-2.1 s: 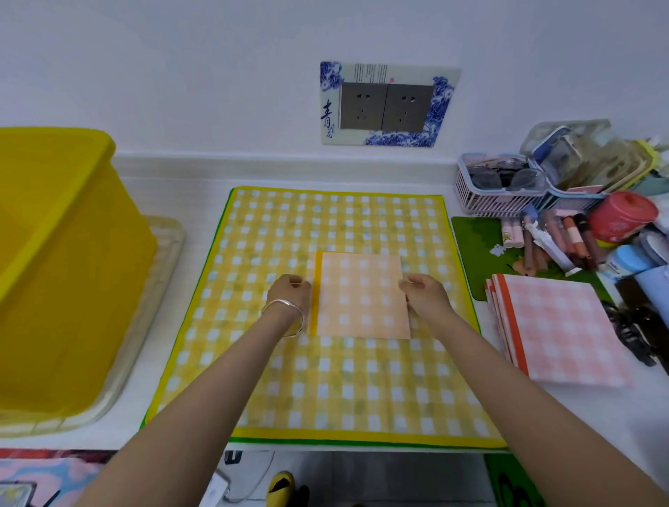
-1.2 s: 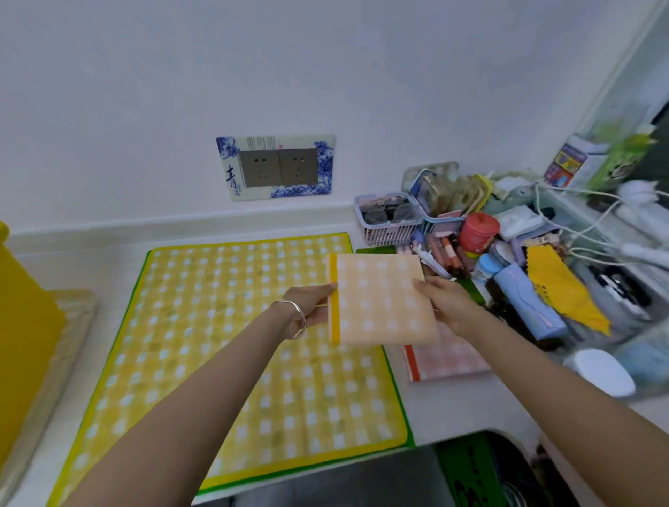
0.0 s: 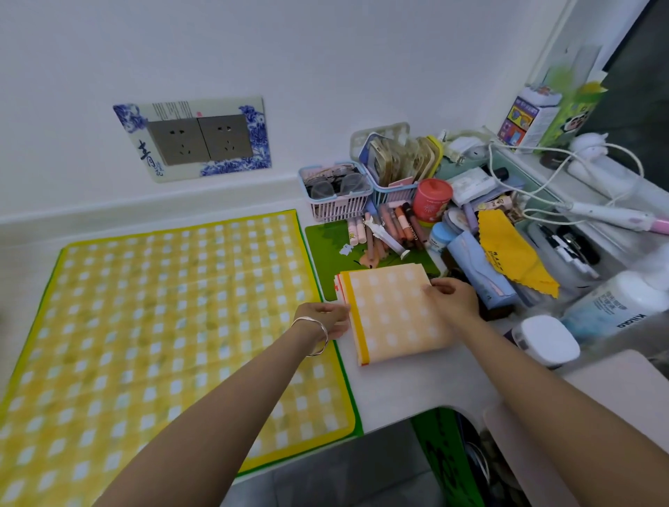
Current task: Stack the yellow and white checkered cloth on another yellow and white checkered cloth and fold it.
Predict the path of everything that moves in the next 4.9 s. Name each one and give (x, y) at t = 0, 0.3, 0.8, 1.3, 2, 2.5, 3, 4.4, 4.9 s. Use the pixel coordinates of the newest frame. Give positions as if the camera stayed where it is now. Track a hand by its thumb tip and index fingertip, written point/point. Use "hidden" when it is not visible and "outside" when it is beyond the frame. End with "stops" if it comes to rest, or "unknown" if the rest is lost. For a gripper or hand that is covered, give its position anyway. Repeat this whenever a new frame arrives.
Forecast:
yellow and white checkered cloth: (183, 340) (183, 340) (183, 340) (183, 340) (172, 337) (197, 318) (201, 314) stops
left hand: (350, 308)/(348, 312) (308, 326)/(307, 319) (166, 487)/(173, 421) (150, 503)/(162, 430) (126, 435)/(75, 479) (94, 322)/(95, 305) (156, 359)/(158, 328) (155, 367)/(157, 334) (92, 389)/(108, 352)
right hand: (426, 286)/(431, 283) (341, 303)/(342, 288) (197, 465)/(193, 436) (189, 493)/(180, 461) (169, 425)/(172, 431) (178, 305)/(184, 301) (199, 303)/(200, 302) (216, 338)/(220, 310) (171, 358)/(182, 330)

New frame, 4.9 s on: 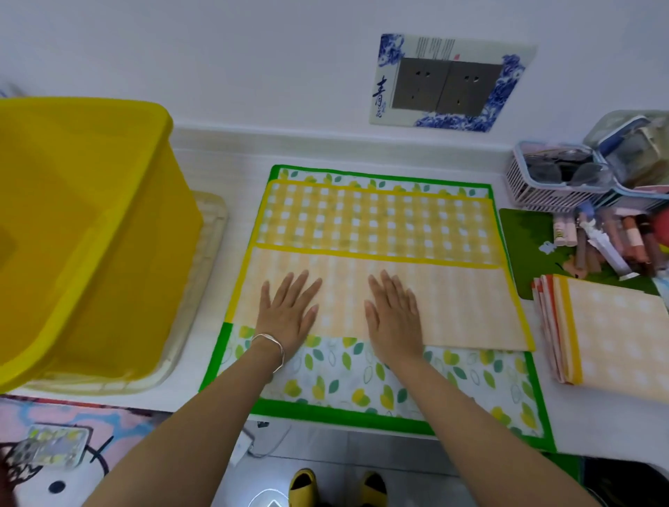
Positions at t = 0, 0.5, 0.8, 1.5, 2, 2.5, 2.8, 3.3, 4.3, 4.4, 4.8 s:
yellow and white checkered cloth: (376, 259) (376, 261) (375, 260) (372, 287) (379, 286) (380, 267) (375, 264) stops
left hand: (315, 305)/(317, 275) (312, 335)/(303, 283) (351, 350)/(345, 295) (343, 316)/(309, 313) (338, 271)/(309, 270) (362, 274)/(364, 246) (369, 284)/(365, 257) (357, 278)/(351, 262) (360, 279)/(352, 249) (359, 278)/(349, 248) (312, 267)/(300, 235)
right hand: (371, 300)/(373, 277) (368, 339)/(369, 304) (389, 336)/(376, 318) (411, 348)/(395, 341) (427, 298)/(441, 302) (422, 245)/(425, 234) (415, 241)/(415, 230) (371, 257)/(369, 242) (389, 258)/(392, 238) (380, 260)/(387, 241) (380, 261)/(388, 242)

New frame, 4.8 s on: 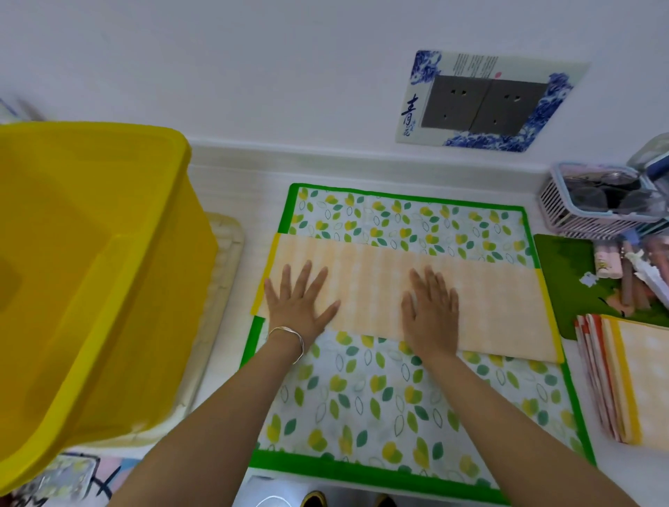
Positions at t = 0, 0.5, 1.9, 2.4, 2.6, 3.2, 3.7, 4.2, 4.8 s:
yellow and white checkered cloth: (397, 295) (397, 293) (411, 337) (408, 340) (410, 353) (410, 353) (414, 298) stops
left hand: (336, 301)/(322, 264) (362, 275)/(354, 237) (343, 375)/(354, 339) (326, 436)/(362, 369) (340, 423)/(377, 380) (343, 372)/(354, 359) (362, 358)/(356, 359) (404, 362)/(401, 321) (404, 365)/(397, 319)
right hand: (408, 294)/(415, 271) (411, 333)/(407, 333) (476, 377)/(461, 349) (464, 414)/(420, 388) (446, 442)/(421, 408) (462, 391)/(446, 381) (443, 363)/(459, 363) (421, 355)/(430, 319) (425, 366)/(436, 329)

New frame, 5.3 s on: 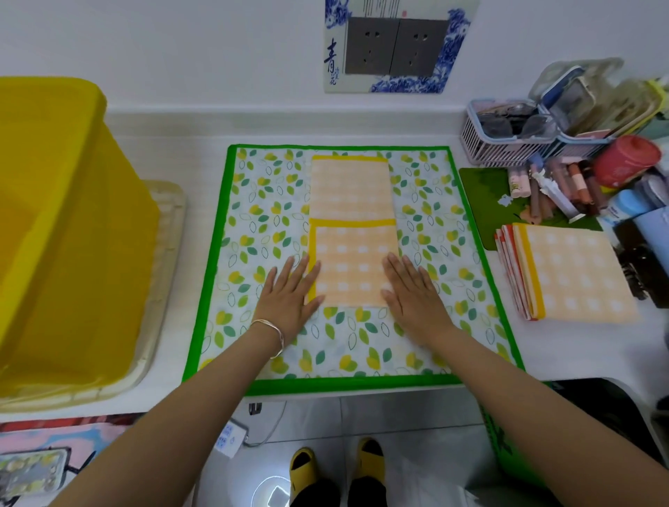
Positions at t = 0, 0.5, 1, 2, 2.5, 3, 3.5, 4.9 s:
yellow and white checkered cloth: (353, 228) (354, 229) (352, 293) (346, 290) (342, 244) (338, 243) (341, 242) (343, 247)
left hand: (321, 295)/(316, 259) (331, 312)/(318, 261) (282, 328)/(352, 307) (294, 301)/(308, 293) (308, 275)/(298, 281) (317, 256)/(308, 234) (320, 254)/(316, 230) (302, 253)/(288, 233)
right hand: (385, 289)/(388, 257) (423, 314)/(387, 277) (404, 344)/(377, 310) (389, 308)/(374, 296) (377, 264)/(386, 267) (357, 245)/(365, 228) (331, 249)/(333, 228) (380, 250)/(395, 242)

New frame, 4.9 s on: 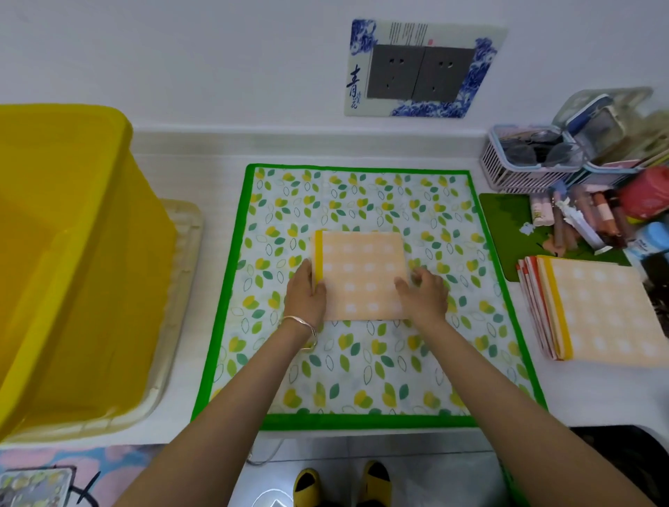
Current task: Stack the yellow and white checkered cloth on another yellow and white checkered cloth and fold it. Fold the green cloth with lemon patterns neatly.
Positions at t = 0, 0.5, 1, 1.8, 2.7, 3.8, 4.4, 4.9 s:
yellow and white checkered cloth: (361, 275) (412, 285) (632, 295) (609, 314) (612, 305) stops
green-edged lemon pattern cloth: (364, 335) (364, 335) (364, 335) (364, 335) (364, 335) (364, 280) (364, 260) (362, 244)
left hand: (319, 280)/(304, 257) (361, 261)/(354, 254) (559, 269)/(537, 260) (552, 294)/(535, 287) (380, 371)/(350, 321) (339, 413)/(334, 401) (333, 264)/(323, 272) (341, 252)/(331, 241)
right hand: (399, 278)/(413, 269) (448, 279)/(447, 278) (666, 283)/(657, 278) (640, 309)/(639, 303) (422, 375)/(423, 358) (380, 397)/(381, 394) (388, 272)/(386, 272) (370, 225)/(371, 228)

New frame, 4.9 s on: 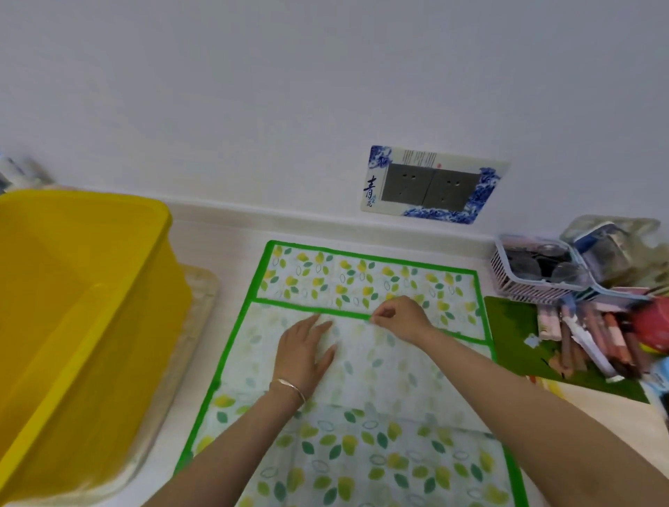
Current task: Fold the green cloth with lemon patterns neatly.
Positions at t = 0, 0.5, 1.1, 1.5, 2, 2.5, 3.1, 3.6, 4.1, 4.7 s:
green-edged lemon pattern cloth: (364, 329) (365, 329) (365, 325) (364, 326) (365, 325) (368, 326) (367, 326) (369, 333) (375, 362) (357, 344)
left hand: (336, 345)/(330, 330) (338, 363)/(331, 354) (334, 361)/(328, 342) (337, 362)/(331, 338) (331, 365)/(327, 348) (279, 363)/(271, 329) (336, 415)/(337, 368) (336, 374)/(317, 392) (337, 338)/(329, 339) (345, 338)/(339, 310)
right hand: (370, 318)/(370, 320) (355, 336)/(355, 322) (405, 368)/(413, 339) (442, 375)/(455, 346) (358, 367)/(364, 345) (358, 369)/(362, 340) (395, 415)/(381, 383) (395, 387)/(413, 405) (402, 360)/(403, 355) (385, 310)/(385, 309)

